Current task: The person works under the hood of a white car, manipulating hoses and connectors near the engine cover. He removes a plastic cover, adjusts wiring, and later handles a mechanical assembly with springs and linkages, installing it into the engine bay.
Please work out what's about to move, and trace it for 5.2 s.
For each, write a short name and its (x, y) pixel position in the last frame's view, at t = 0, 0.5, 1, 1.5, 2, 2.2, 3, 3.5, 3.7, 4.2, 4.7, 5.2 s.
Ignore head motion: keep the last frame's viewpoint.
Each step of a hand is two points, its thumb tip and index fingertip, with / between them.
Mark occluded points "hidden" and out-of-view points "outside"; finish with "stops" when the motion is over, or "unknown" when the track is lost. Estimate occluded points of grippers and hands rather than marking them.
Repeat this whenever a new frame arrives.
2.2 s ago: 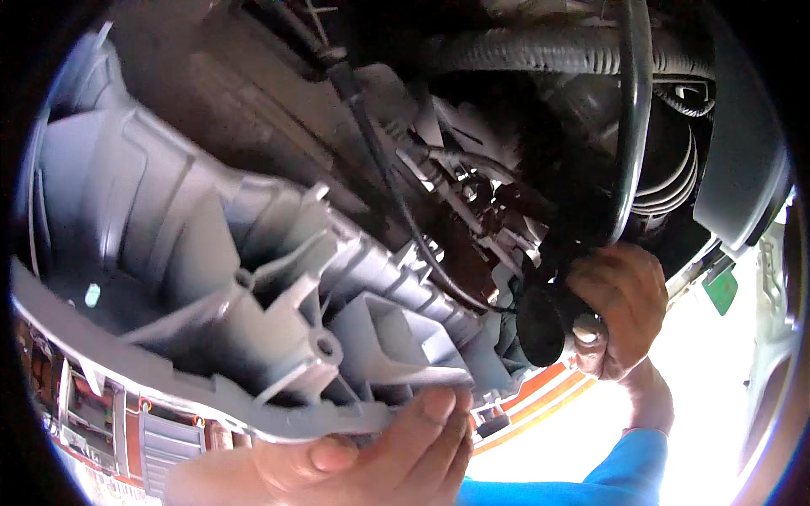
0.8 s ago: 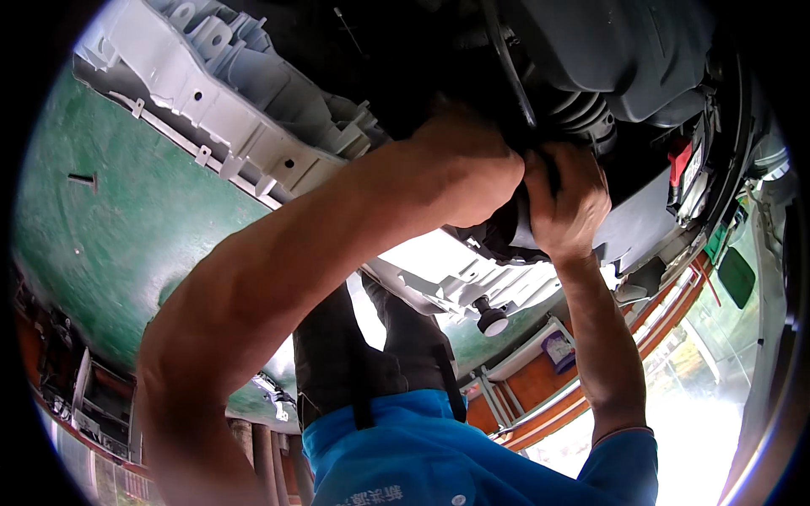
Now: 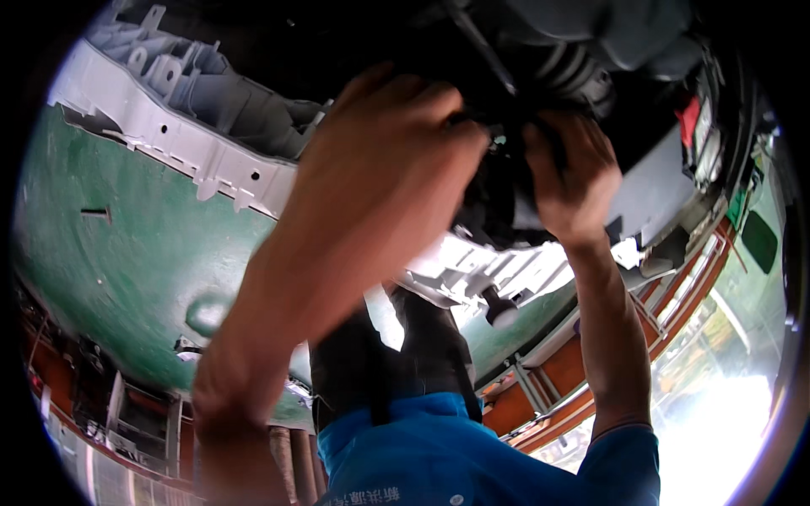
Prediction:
left hand: (441, 183)/(449, 162) (425, 289)/(425, 276) (435, 306)/(433, 291) (456, 359)/(453, 333) (441, 370)/(453, 314) (457, 359)/(464, 301) (520, 348)/(532, 308) (508, 299)/(485, 298) (503, 306)/(471, 310) (433, 88)/(412, 86) (446, 114)/(432, 122) (427, 111)/(413, 121)
right hand: (535, 132)/(539, 120) (563, 155)/(566, 151) (529, 180)/(554, 147) (548, 229)/(569, 174) (563, 249)/(555, 162) (564, 244)/(555, 157) (558, 242)/(542, 179) (517, 239)/(531, 184) (532, 254)/(541, 198) (503, 248)/(522, 193) (512, 266)/(525, 217) (550, 196)/(563, 177)

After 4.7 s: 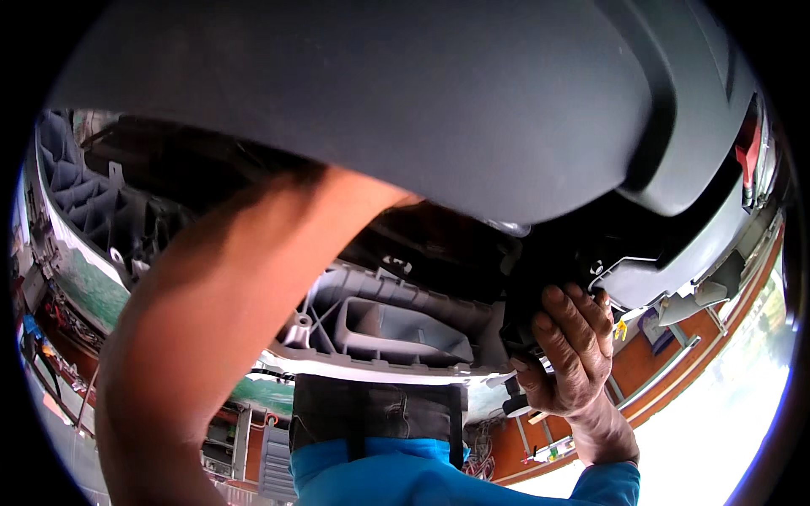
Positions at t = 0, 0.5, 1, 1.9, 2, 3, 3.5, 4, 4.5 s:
black wiring harness with clip: (432, 213) (432, 213) (432, 213) (432, 213) (432, 213) (432, 213) (432, 213) (406, 229) (405, 246)
left hand: (453, 169)/(443, 174) (423, 184)/(415, 188) (405, 188)/(401, 189) (314, 239)/(318, 213) (305, 252)/(310, 224) (453, 218)/(441, 188) (376, 237)/(398, 199) (392, 218)/(394, 198) (378, 233)/(391, 209)
right hand: (513, 359)/(528, 314) (557, 290)/(582, 252) (569, 272)/(581, 272) (542, 257)/(559, 241) (541, 257)/(560, 238) (667, 339)/(686, 325) (577, 359)/(583, 348) (545, 357)/(553, 348) (534, 356)/(547, 349)

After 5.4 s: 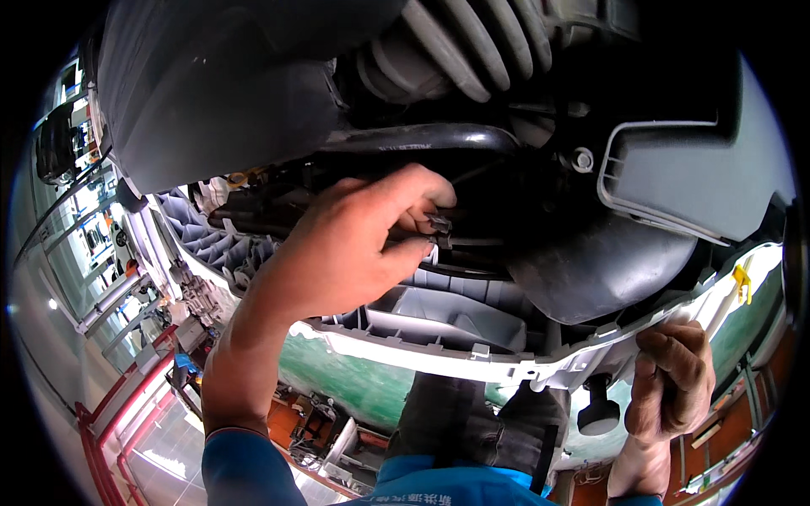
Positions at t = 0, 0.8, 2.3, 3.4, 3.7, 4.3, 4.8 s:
black wiring harness with clip: (440, 231) (449, 230) (454, 212) (463, 215) (453, 216) (453, 204) (446, 211)
left hand: (423, 242)/(441, 199) (393, 247)/(404, 194) (405, 212)/(441, 193) (462, 219)/(454, 203) (464, 197)/(431, 209) (435, 236)/(446, 192) (433, 235)/(452, 188)
right hand: (636, 357)/(645, 342) (658, 351)/(663, 336) (651, 347)/(659, 330) (658, 345)/(666, 327) (661, 343)/(668, 325) (658, 349)/(668, 325) (651, 354)/(660, 333)

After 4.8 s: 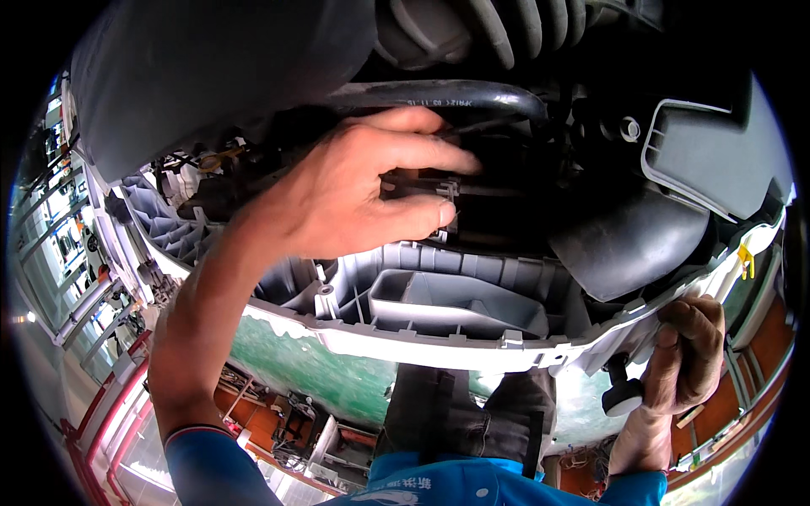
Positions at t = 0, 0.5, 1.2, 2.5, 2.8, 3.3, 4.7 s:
black wiring harness with clip: (448, 190) (453, 185) (500, 174) (453, 195) (446, 200) (437, 202) (435, 195)
left hand: (436, 214)/(454, 165) (453, 199)/(454, 185) (455, 199)/(458, 190) (431, 220)/(441, 184) (434, 230)/(443, 191) (434, 231)/(444, 189) (382, 196)/(378, 169)
right hand: (662, 331)/(670, 310) (670, 325)/(681, 305) (707, 314)/(715, 284) (674, 328)/(686, 305) (671, 326)/(685, 302) (660, 328)/(675, 307) (514, 213)/(473, 148)

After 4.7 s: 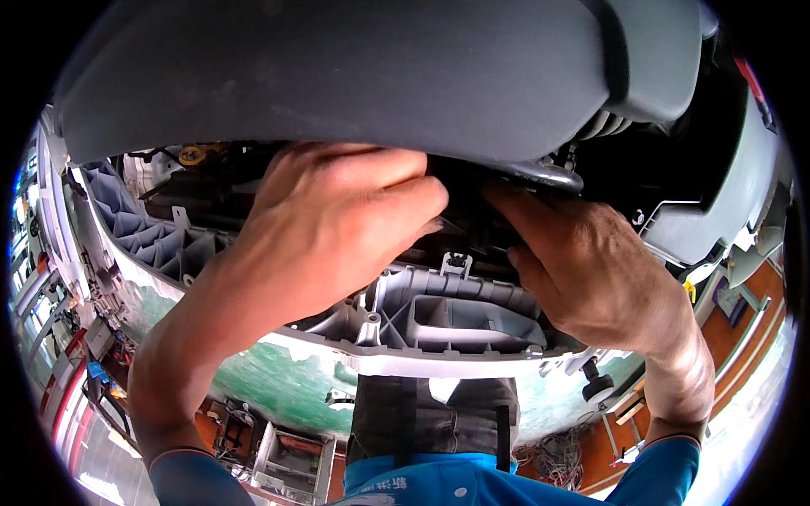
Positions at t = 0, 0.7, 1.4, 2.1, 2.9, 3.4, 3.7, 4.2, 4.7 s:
black release cable with metal tip: (427, 264) (427, 264) (427, 264) (449, 238) (450, 243) (453, 247) (453, 252) (470, 271) (475, 284)
black wiring harness with clip: (466, 230) (463, 235) (463, 242) (475, 235) (470, 232) (482, 241) (481, 239) stops
left hand: (418, 226)/(424, 202) (407, 276)/(397, 255) (415, 232)/(395, 216) (413, 238)/(408, 220) (415, 241)/(407, 223) (415, 247)/(407, 228) (415, 253)/(407, 233) (407, 264)/(390, 250) (399, 277)/(381, 264)
right hand: (525, 251)/(496, 191) (493, 257)/(487, 216) (509, 250)/(484, 220) (505, 236)/(503, 234) (497, 240)/(481, 228) (505, 249)/(497, 240) (499, 252)/(495, 243) (507, 265)/(506, 261) (508, 269)/(500, 258)

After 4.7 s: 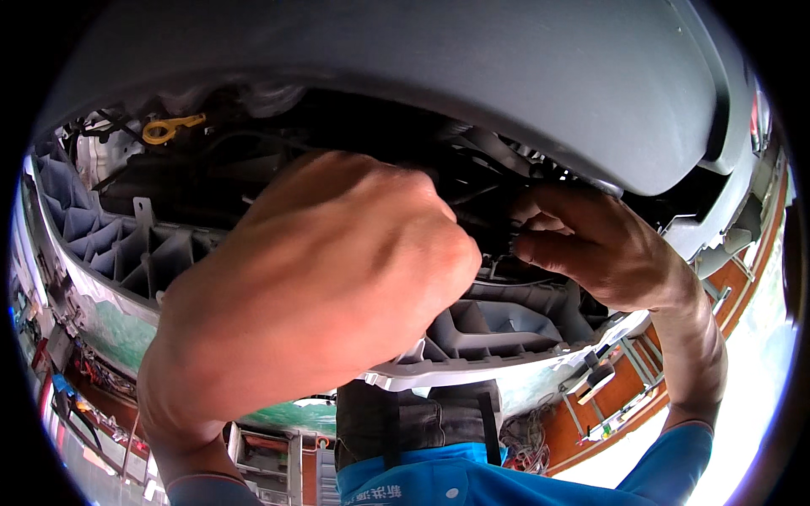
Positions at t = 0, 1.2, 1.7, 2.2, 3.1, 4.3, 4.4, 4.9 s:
black release cable with metal tip: (487, 282) (397, 215) (401, 205) (404, 217) (396, 253) (359, 236) (361, 233) (424, 203)
left hand: (427, 281)/(409, 267) (286, 137)/(314, 116) (227, 195)/(231, 153) (330, 188)/(352, 167) (342, 230)/(350, 220) (348, 215)/(348, 239) (352, 216)/(353, 234) (357, 235)/(348, 181)
right hand: (523, 268)/(517, 256) (631, 361)/(636, 326) (601, 361)/(605, 345) (610, 346)/(613, 326) (600, 362)/(611, 332) (400, 261)/(407, 256) (402, 257)/(408, 251) (452, 220)/(416, 249)

